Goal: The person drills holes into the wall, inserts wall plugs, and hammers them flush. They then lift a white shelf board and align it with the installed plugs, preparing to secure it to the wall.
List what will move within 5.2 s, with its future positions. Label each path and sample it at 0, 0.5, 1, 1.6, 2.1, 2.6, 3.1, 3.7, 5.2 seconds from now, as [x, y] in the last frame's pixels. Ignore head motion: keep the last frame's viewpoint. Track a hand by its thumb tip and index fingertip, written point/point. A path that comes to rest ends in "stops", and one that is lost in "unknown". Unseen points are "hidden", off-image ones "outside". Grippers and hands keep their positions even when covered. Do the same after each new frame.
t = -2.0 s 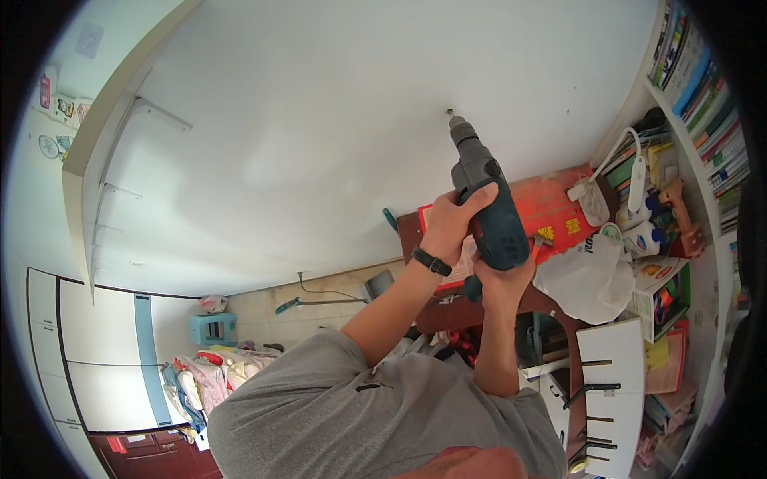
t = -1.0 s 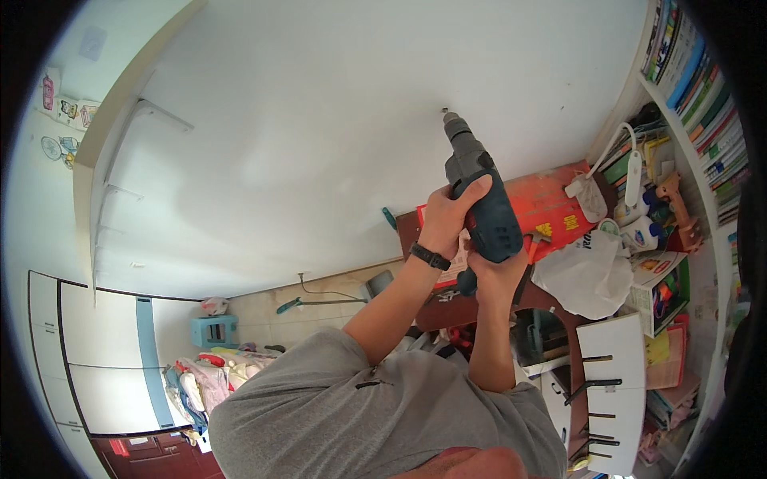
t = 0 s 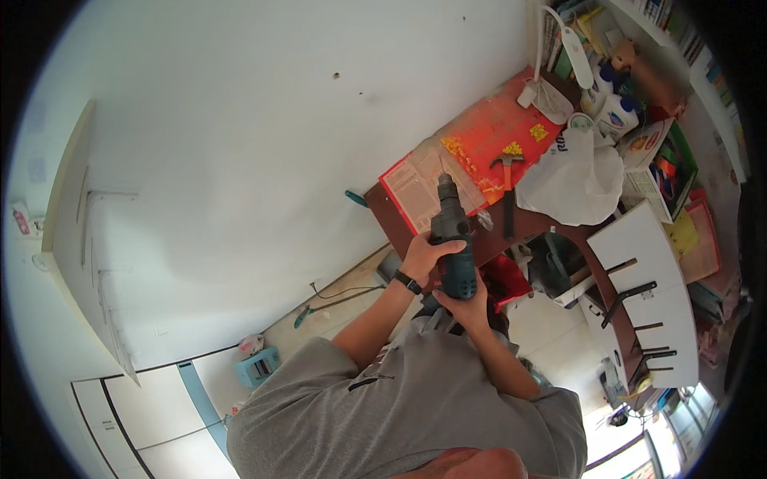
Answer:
gray and teal power drill: [453, 236] [429, 218] [413, 221] [428, 210] [386, 244] [382, 244] [381, 242] [381, 242] [419, 212]
left hand: [460, 244]/[456, 236] [433, 233]/[421, 211] [421, 237]/[404, 212] [432, 228]/[414, 205] [434, 219]/[423, 203] [428, 217]/[423, 201] [428, 217]/[418, 199] [435, 220]/[414, 199] [435, 223]/[421, 199]
right hand: [437, 293]/[456, 261] [473, 272]/[473, 258] [450, 201]/[449, 192] [458, 189]/[462, 182] [358, 86]/[358, 83] [349, 84]/[352, 82] [347, 81]/[350, 80] [346, 79]/[346, 79] [416, 195]/[418, 187]

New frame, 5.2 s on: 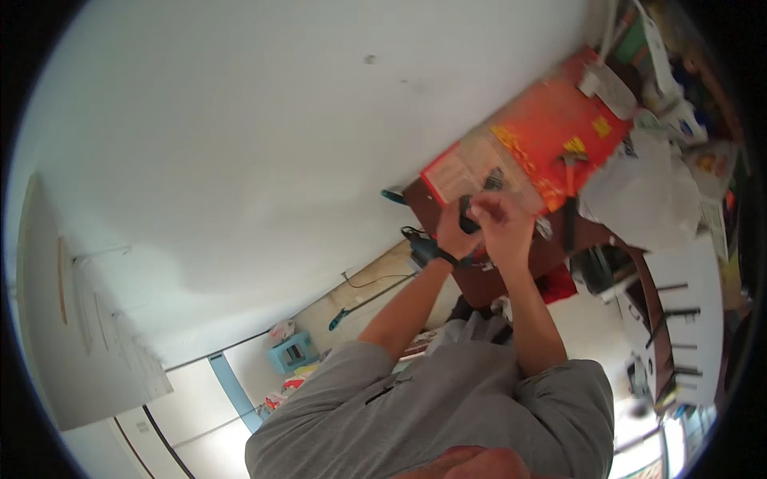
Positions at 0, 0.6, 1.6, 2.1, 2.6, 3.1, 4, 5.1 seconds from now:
gray and teal power drill: [469, 214] [478, 207] [482, 212] [482, 213] [484, 212] [482, 212] stops
claw hammer with orange and black handle: [570, 196] [572, 192] [410, 128] [397, 124] [413, 135] [404, 129] [397, 122] [562, 202]
right hand: [474, 209]/[476, 199] [565, 212]/[580, 196] [395, 121]/[393, 131] [381, 124]/[383, 134] [392, 124]/[393, 134] [383, 122]/[386, 132] [375, 120]/[378, 132] [560, 209]/[568, 202]

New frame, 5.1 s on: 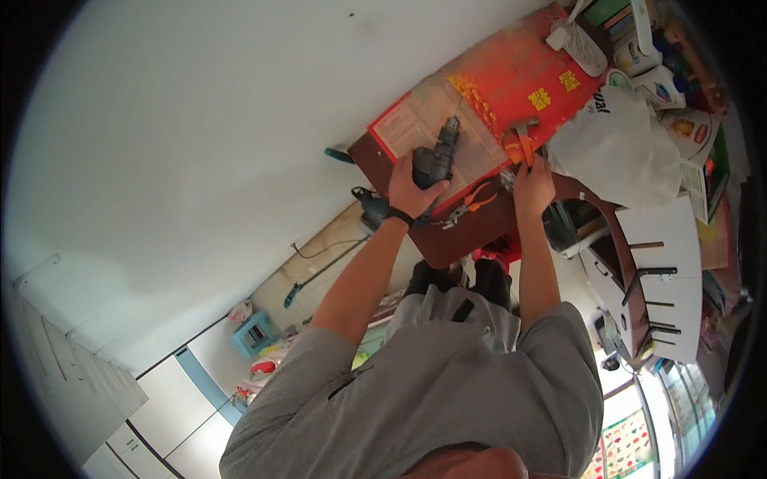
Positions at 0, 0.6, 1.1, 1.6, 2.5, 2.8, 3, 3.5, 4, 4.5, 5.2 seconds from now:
gray and teal power drill: [433, 164] [432, 163] [433, 162] [425, 167] [419, 178] [421, 179] [418, 181] [443, 142] [446, 141] [441, 155] [427, 165]
small white wall plug: hidden hidden hidden hidden [347, 18] [351, 16] [348, 18] [355, 18] [348, 20] [352, 17] [505, 216]
left hand: [443, 181]/[415, 151] [446, 182]/[411, 149] [446, 183]/[412, 150] [444, 183]/[412, 149] [438, 183]/[414, 154] [440, 185]/[414, 155] [437, 184]/[414, 157] [431, 182]/[426, 166] [432, 178]/[432, 164] [423, 172]/[420, 161] [440, 183]/[411, 151]
right hand: [524, 163]/[532, 156] [520, 204]/[522, 194] [452, 231]/[448, 226] [437, 149]/[439, 143] [353, 23]/[356, 19] [356, 22]/[358, 20] [349, 24]/[352, 21] [358, 31]/[358, 24] [354, 26]/[352, 21] [355, 30]/[353, 29] [497, 219]/[501, 218]

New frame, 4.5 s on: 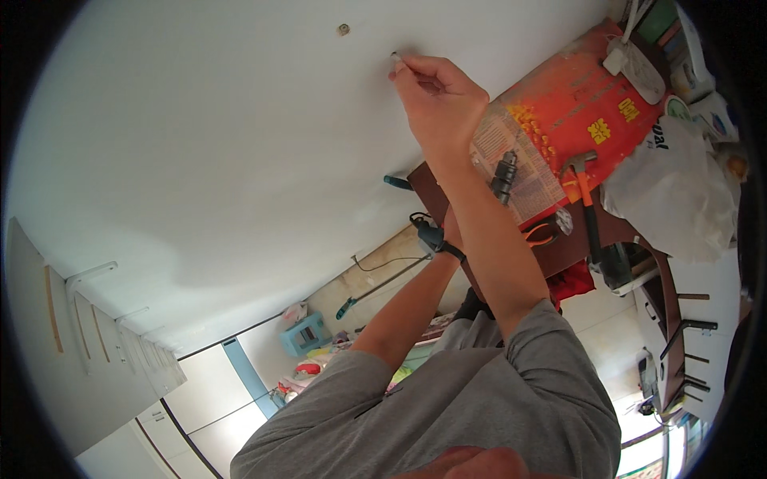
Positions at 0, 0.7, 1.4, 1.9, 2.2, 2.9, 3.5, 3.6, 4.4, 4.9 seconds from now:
gray and teal power drill: [501, 187] [486, 197] [469, 230] [498, 193] [502, 180] [512, 164] [494, 161] stops
small white wall plug: [397, 57] [557, 258] [557, 269] hidden hidden hidden hidden hidden hidden hidden
left hand: [481, 203]/[480, 191] [498, 216]/[471, 181] [473, 234]/[472, 210] [494, 184]/[500, 168] [496, 170]/[501, 156] [509, 152]/[510, 139] [491, 149]/[497, 137] stops
right hand: [405, 66]/[402, 64] [550, 258]/[554, 257] [459, 311]/[491, 252] [504, 266]/[532, 207] [509, 259]/[534, 196] [530, 240]/[544, 183] [511, 243]/[530, 175] [513, 243]/[528, 176] stops

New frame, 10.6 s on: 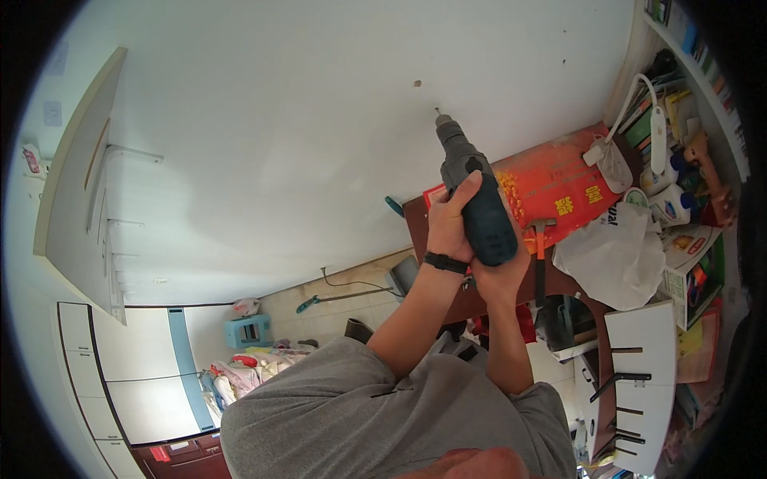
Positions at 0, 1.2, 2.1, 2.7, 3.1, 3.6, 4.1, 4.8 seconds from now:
gray and teal power drill: [476, 190] [481, 188] [485, 270] [452, 237] [461, 234] [462, 237] stops
small white wall plug: hidden hidden hidden [500, 284] [504, 286] [485, 217] [442, 113] [441, 111]
left hand: [473, 176]/[480, 177] [479, 175]/[484, 176] [492, 273]/[491, 262] [461, 254]/[447, 232] [467, 254]/[445, 222] [467, 256]/[446, 228] stops
right hand: [477, 248]/[498, 210] [482, 244]/[501, 212] [472, 326]/[504, 287] [519, 286]/[522, 276] [503, 289]/[509, 286] [490, 218]/[491, 213] [447, 117]/[447, 116] [446, 114]/[448, 112]

